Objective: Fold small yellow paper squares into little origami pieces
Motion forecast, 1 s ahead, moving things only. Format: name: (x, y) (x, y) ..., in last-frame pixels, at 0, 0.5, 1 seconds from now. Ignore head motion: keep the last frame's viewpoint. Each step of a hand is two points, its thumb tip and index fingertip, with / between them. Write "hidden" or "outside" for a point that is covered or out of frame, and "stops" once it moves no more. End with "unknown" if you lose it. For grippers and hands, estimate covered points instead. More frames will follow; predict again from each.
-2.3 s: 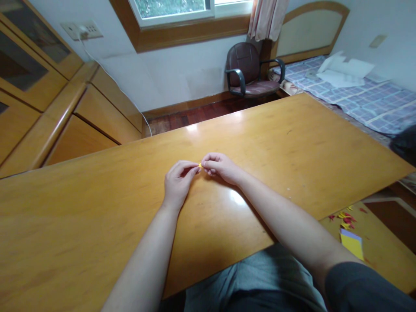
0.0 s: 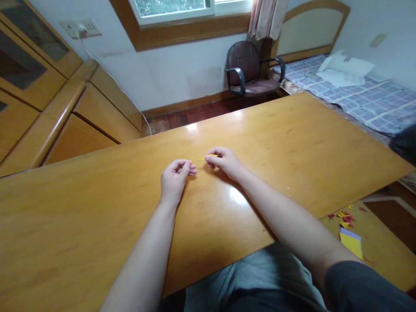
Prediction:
left hand: (192, 163)/(191, 164) (198, 166)/(199, 169) (196, 166)/(198, 169)

